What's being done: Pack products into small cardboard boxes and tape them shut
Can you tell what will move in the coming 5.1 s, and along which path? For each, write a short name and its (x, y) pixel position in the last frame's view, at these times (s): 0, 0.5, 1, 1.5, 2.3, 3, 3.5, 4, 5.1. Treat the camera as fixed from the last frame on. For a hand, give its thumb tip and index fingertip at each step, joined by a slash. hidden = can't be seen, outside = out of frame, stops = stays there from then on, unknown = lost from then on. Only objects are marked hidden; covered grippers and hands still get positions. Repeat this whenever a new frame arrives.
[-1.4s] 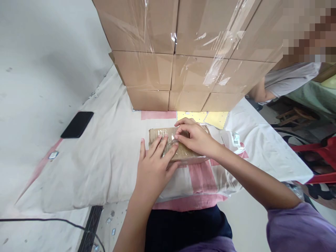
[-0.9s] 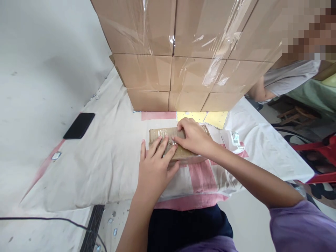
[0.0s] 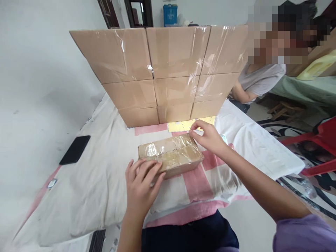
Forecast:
small taped cardboard box: (171, 155) (167, 156) (172, 156) (167, 156) (156, 157) (164, 156) (163, 155) (160, 157) (161, 153)
small white sticker label: hidden hidden hidden (191, 131) (200, 154) (199, 154) (197, 153) (193, 159) (193, 153)
left hand: (159, 173)/(161, 164) (152, 171)/(150, 171) (152, 172)/(149, 169) (150, 172)/(147, 171) (146, 172)/(139, 172) (145, 171)/(138, 168) (144, 171)/(138, 167) (141, 169)/(138, 161) (142, 169)/(137, 166)
right hand: (191, 132)/(191, 133) (195, 149)/(189, 139) (178, 125)/(176, 126) (188, 129)/(191, 129) (201, 152)/(201, 156) (200, 154)/(197, 154) (200, 156)/(195, 152) (196, 165)/(190, 156) (198, 163)/(193, 157)

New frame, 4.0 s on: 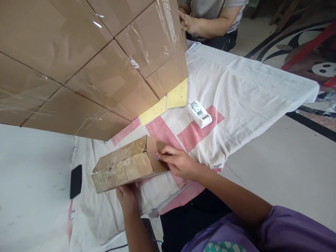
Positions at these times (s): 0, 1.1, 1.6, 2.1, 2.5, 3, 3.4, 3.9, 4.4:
small taped cardboard box: (129, 165) (128, 161) (126, 161) (125, 162) (123, 163) (122, 165) stops
small white sticker label: (158, 155) (157, 146) (156, 148) (158, 147) (158, 147) (157, 152) (158, 148) (158, 147) hidden
left hand: (119, 183)/(122, 171) (124, 179)/(125, 175) (124, 179)/(126, 176) (126, 179)/(127, 176) (127, 179)/(128, 178) (125, 179)/(129, 177) (127, 178)/(129, 177) (128, 178)/(130, 177) (128, 177)/(129, 174)
right hand: (165, 158)/(151, 155) (167, 155)/(157, 153) (166, 156)/(157, 157) (163, 149)/(156, 146) (161, 148)/(157, 145) (163, 151)/(155, 151) (165, 149)/(158, 147) (165, 151)/(157, 148) (160, 149)/(158, 145)

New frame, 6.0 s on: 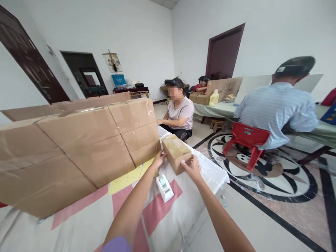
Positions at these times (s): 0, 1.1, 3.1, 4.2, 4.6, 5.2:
small taped cardboard box: (176, 153) (169, 142) stops
small cardboard box with worn flaps: hidden outside outside (88, 217) (82, 212) (89, 226)
red snack packet: hidden outside outside outside outside (75, 233)
left hand: (167, 149)/(166, 148) outside outside (74, 251)/(69, 223) outside/(65, 224) outside/(71, 222)
right hand: (182, 162)/(189, 155) (80, 169)/(80, 175) outside outside outside (86, 229)/(82, 230)

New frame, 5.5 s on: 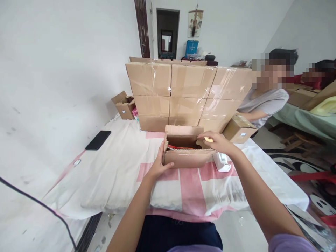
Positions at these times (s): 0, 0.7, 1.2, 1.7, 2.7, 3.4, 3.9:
left hand: (173, 163)/(163, 141) (174, 163)/(169, 146) (166, 150)/(165, 143) (174, 157)/(172, 147) (174, 156)/(172, 149) (172, 157)/(171, 149) (171, 158)/(171, 152)
right hand: (205, 140)/(198, 138) (210, 144)/(206, 151) (214, 147)/(208, 136) (211, 149)/(208, 136) (210, 152)/(203, 146) (215, 153)/(207, 140) (214, 152)/(205, 144)

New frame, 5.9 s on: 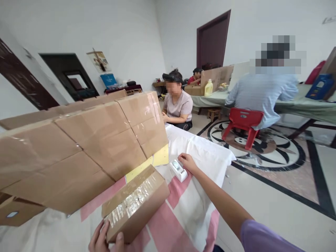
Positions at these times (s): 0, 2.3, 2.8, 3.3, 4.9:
right hand: (179, 156)/(179, 159) (175, 164)/(172, 161) (175, 163)/(172, 161) (176, 163)/(172, 161) (177, 159)/(172, 161)

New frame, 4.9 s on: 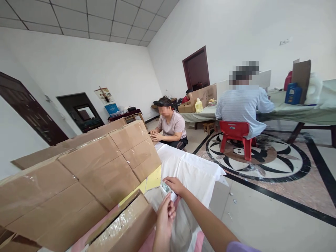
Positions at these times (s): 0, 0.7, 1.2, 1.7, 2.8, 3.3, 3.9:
left hand: (172, 194)/(171, 193) (167, 190)/(167, 193) (167, 189)/(167, 194) (169, 188)/(166, 192) (173, 192)/(169, 200) (174, 192)/(173, 196) (174, 193)/(173, 196)

